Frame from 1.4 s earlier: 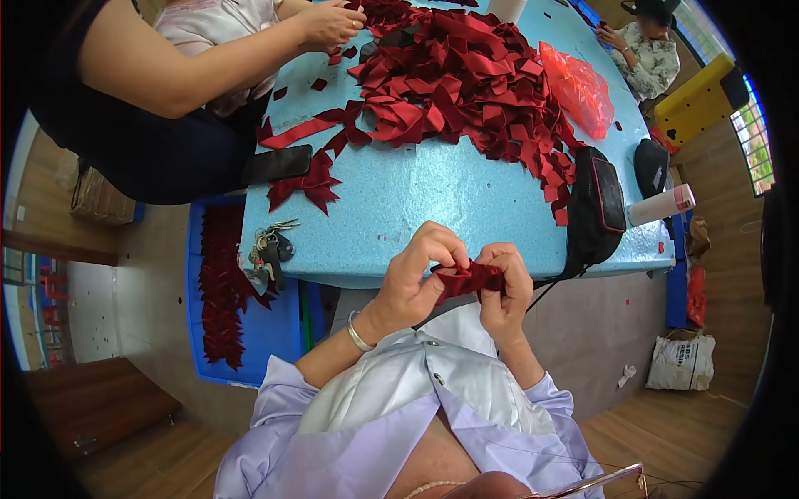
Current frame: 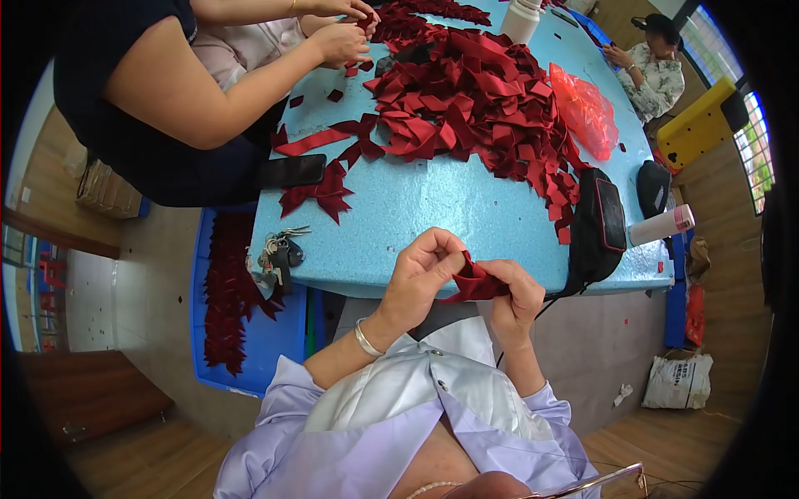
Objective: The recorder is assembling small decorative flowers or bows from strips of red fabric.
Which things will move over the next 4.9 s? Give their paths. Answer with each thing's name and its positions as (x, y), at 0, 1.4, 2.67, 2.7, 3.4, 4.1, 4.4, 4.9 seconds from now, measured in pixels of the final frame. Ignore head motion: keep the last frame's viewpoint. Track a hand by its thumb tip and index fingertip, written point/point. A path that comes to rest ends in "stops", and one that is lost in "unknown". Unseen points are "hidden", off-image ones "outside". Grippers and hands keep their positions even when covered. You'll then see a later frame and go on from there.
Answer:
dark red ribbon bow: (476, 282) (486, 270) (486, 273) (486, 272) (483, 266) (473, 270) (478, 271) (467, 254)
left hand: (459, 254)/(457, 253) (463, 278)/(468, 256) (462, 278)/(472, 252) (462, 278)/(472, 251) (469, 263)/(473, 237) (475, 262)/(470, 242) (479, 260)/(487, 251) (467, 247)/(469, 238)
right hand: (501, 289)/(485, 265) (496, 274)/(494, 254) (498, 278)/(491, 255) (498, 278)/(491, 255) (498, 265)/(495, 250) (492, 273)/(486, 259) (496, 269)/(491, 259) (486, 255)/(477, 265)

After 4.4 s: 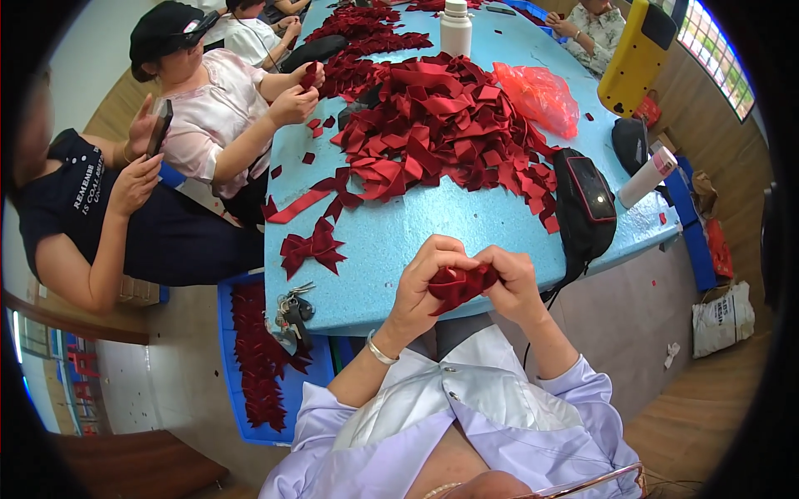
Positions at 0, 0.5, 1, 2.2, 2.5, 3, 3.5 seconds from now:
dark red ribbon bow: (461, 284) (447, 272) (438, 267) (432, 266) (443, 274) (448, 279) (444, 287)
left hand: (456, 274)/(462, 264) (442, 266)/(442, 258) (430, 258)/(424, 251) (417, 251)/(425, 248) (431, 259)/(435, 256) (433, 260)/(437, 261) (434, 267)/(439, 270)
right hand: (481, 278)/(471, 270) (467, 268)/(462, 280) (464, 277)/(472, 270) (469, 286)/(465, 274) (471, 267)/(471, 261) (473, 266)/(474, 271) (466, 291)/(471, 291)

